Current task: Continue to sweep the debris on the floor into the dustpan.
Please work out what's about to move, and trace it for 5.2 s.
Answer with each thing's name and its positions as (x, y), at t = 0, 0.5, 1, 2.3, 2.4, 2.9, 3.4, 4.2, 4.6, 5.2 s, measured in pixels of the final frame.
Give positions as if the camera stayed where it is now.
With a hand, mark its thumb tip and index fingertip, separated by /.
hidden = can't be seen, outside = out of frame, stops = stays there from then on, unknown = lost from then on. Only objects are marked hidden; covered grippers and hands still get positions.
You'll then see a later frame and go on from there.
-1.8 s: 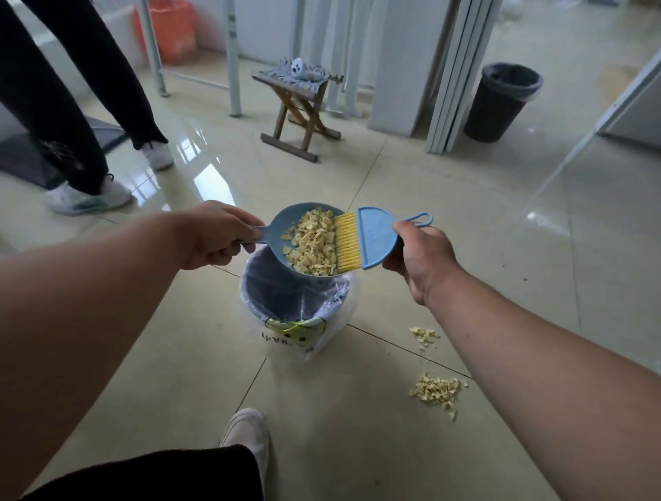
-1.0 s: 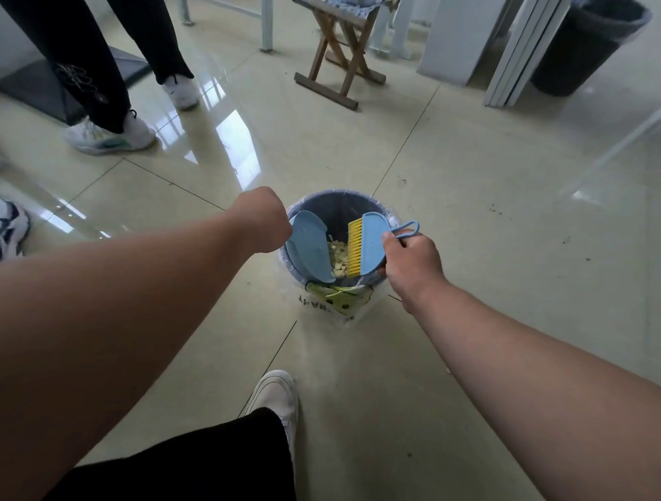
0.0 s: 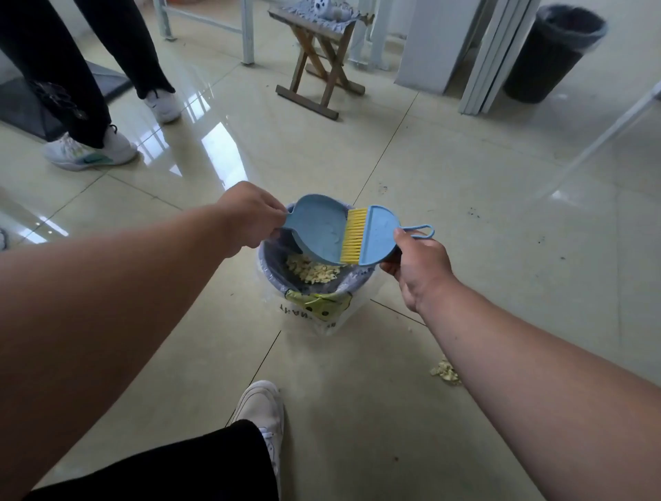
small blue dustpan: (319, 228) (449, 234) (434, 308) (386, 325) (391, 326) (406, 320) (404, 321) (408, 336) (411, 345) (399, 336)
blue hand broom with yellow bristles: (373, 236) (528, 237) (514, 301) (445, 317) (452, 319) (463, 294) (455, 297) (468, 348) (474, 362) (526, 341)
left hand: (274, 221)/(288, 225) (405, 227)/(415, 232) (398, 306)/(409, 308) (361, 331)/(361, 332) (368, 330)/(367, 332) (380, 327)/(382, 325) (376, 327)/(380, 324) (380, 338)/(384, 338) (380, 345)/(387, 347) (371, 334)/(374, 336)
right hand: (395, 232)/(389, 236) (556, 241)/(553, 241) (533, 306)/(530, 308) (462, 315)/(460, 319) (470, 318)/(467, 321) (474, 302)/(471, 302) (464, 313)/(454, 317) (474, 367)/(461, 374) (479, 377)/(465, 384) (545, 349)/(541, 358)

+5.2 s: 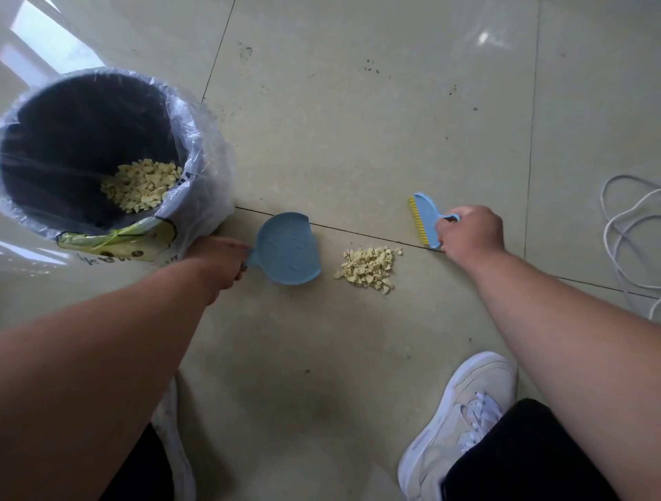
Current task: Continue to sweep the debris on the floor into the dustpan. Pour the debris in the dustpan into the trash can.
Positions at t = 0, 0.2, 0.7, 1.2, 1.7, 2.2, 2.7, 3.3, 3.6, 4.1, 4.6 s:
small blue dustpan: (286, 249) (283, 253) (293, 267) (309, 268) (309, 267) (324, 258) (340, 227) (190, 45) outside outside (50, 134)
blue hand broom with yellow bristles: (426, 220) (423, 232) (411, 248) (374, 257) (319, 258) (407, 222) (396, 217) outside (77, 0) (63, 162) (162, 132)
left hand: (251, 256)/(254, 257) (252, 254)/(254, 253) (260, 264)/(264, 261) (276, 267)/(279, 271) (282, 276)/(287, 274) (282, 267)/(290, 264) (285, 240)/(298, 236) (30, 72)/(89, 72) outside outside outside
right hand: (445, 225)/(442, 236) (432, 246)/(436, 250) (414, 264)/(420, 269) (373, 268)/(380, 272) (319, 273)/(326, 272) (419, 222)/(420, 232) (418, 203)/(423, 217) outside outside/(140, 6) (65, 140)/(85, 151) (182, 105)/(183, 125)

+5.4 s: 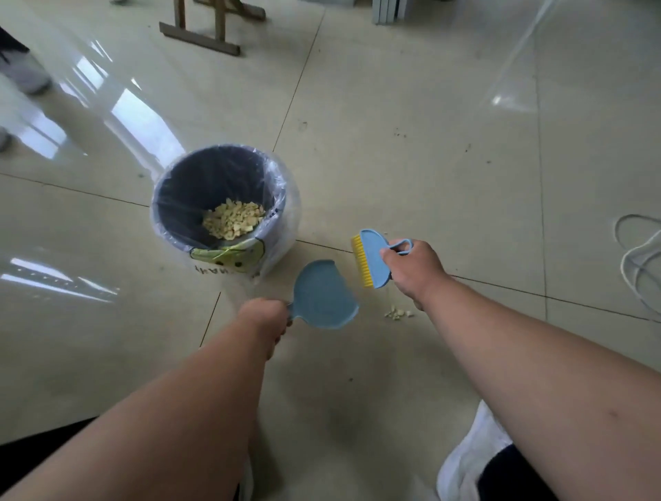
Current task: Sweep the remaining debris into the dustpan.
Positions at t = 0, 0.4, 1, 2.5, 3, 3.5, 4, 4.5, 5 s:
small blue dustpan: (323, 295) (288, 307) (312, 298) (330, 274) (335, 274) (338, 281) (340, 278) (343, 282) (337, 291)
blue hand broom with yellow bristles: (372, 258) (334, 285) (382, 277) (404, 248) (392, 227) (395, 264) (468, 258) (402, 257) (391, 290)
left hand: (288, 315)/(292, 320) (252, 324)/(256, 320) (276, 309)/(279, 306) (305, 283)/(305, 283) (307, 284)/(308, 282) (312, 289)/(311, 286) (318, 277)/(317, 272) (322, 282)/(319, 277) (314, 290)/(313, 288)
right hand: (383, 251)/(383, 258) (343, 276)/(347, 286) (393, 268)/(395, 270) (417, 252)/(415, 254) (399, 234)/(397, 227) (404, 278)/(398, 267) (476, 267)/(474, 262) (407, 265)/(403, 262) (410, 302)/(395, 291)

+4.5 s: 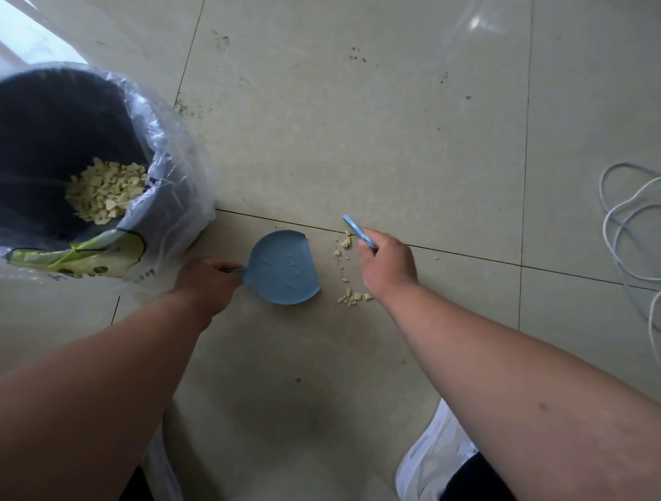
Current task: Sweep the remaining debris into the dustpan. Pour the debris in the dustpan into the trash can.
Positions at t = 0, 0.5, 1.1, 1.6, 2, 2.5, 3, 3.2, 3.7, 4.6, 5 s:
small blue dustpan: (282, 268) (273, 281) (287, 291) (304, 298) (301, 297) (288, 286) (295, 293) (296, 294) (313, 275) outside outside
blue hand broom with yellow bristles: (357, 230) (344, 274) (399, 273) (333, 285) (317, 281) (451, 246) (345, 280) (314, 286) (342, 260) outside (48, 160)
left hand: (253, 270)/(249, 265) (244, 281)/(240, 280) (257, 285)/(254, 287) (276, 292)/(273, 293) (268, 300)/(269, 293) (250, 289)/(254, 284) (262, 293)/(261, 292) (260, 298)/(266, 292) (265, 289)/(272, 277) outside outside
right hand: (363, 242)/(358, 236) (367, 288)/(349, 275) (408, 288)/(413, 297) (331, 303)/(339, 294) (322, 300)/(326, 300) (455, 263)/(456, 264) (352, 296)/(352, 295) (322, 303)/(322, 304) (356, 259)/(354, 269) outside (46, 143)/(76, 162)

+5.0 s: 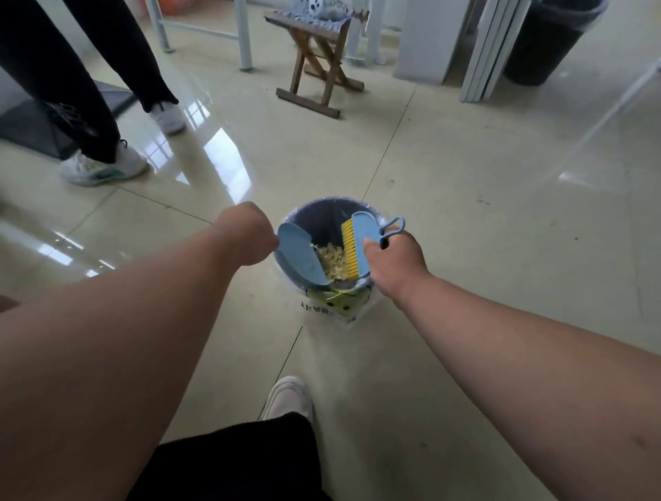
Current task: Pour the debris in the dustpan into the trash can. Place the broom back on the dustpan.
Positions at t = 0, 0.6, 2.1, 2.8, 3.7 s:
small blue dustpan: (301, 255) (349, 224) (617, 278) (633, 212) (477, 324)
blue hand broom with yellow bristles: (362, 244) (394, 224) (602, 267) (630, 220) (476, 328)
left hand: (270, 234)/(264, 244) (311, 224)/(322, 229) (581, 263)/(592, 266) (559, 272)/(565, 259) (463, 363)/(455, 356)
right hand: (369, 237)/(370, 247) (402, 218)/(401, 228) (619, 278)/(594, 219) (608, 245)/(627, 257) (488, 349)/(487, 351)

